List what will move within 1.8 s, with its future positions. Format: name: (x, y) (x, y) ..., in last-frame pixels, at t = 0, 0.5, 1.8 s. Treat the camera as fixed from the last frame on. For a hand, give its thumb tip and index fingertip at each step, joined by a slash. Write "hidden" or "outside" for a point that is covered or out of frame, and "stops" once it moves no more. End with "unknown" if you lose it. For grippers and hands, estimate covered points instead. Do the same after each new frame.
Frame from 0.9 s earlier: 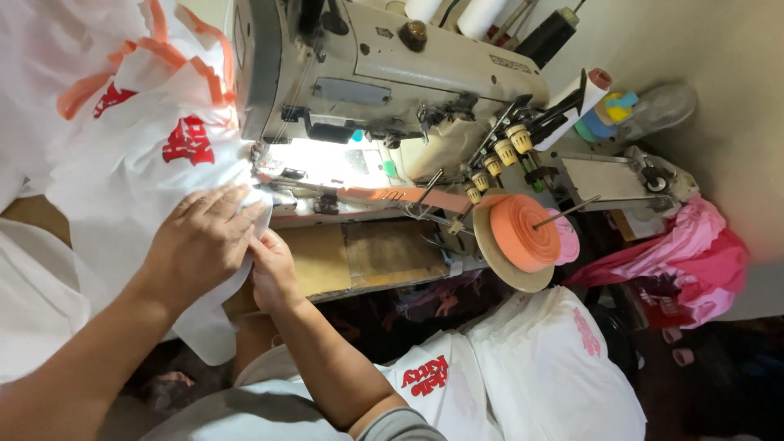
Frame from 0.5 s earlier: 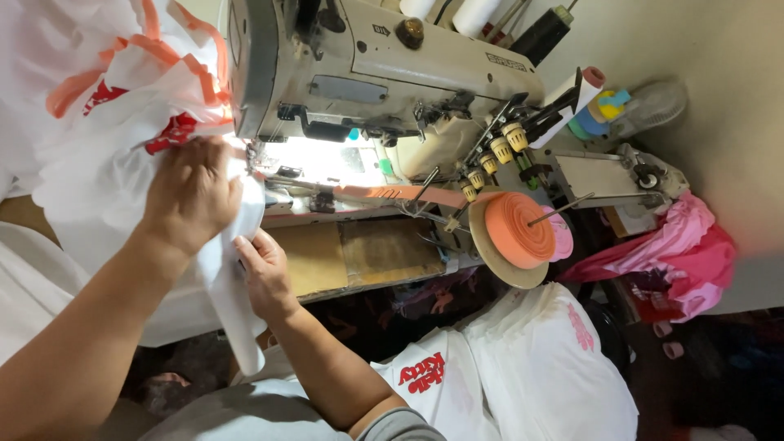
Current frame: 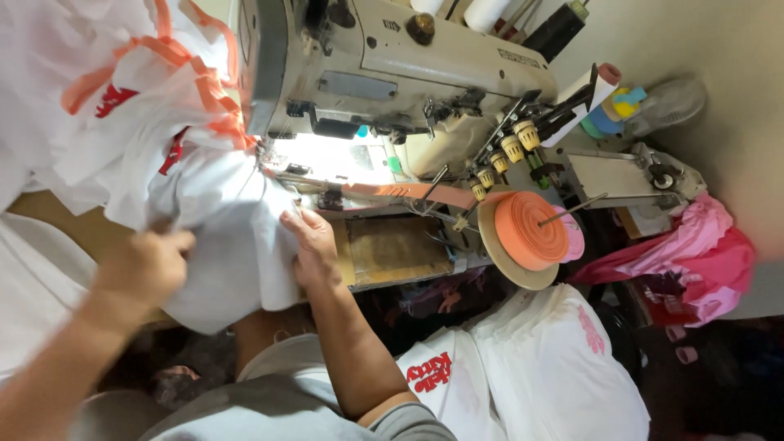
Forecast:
white shirt with red print and orange trim: (190, 196) (170, 157) (116, 73)
left hand: (170, 249)/(186, 240) (244, 203)/(248, 172) (59, 45)/outside
right hand: (282, 215)/(277, 214) (253, 220)/(248, 218) (244, 255)/(243, 270)

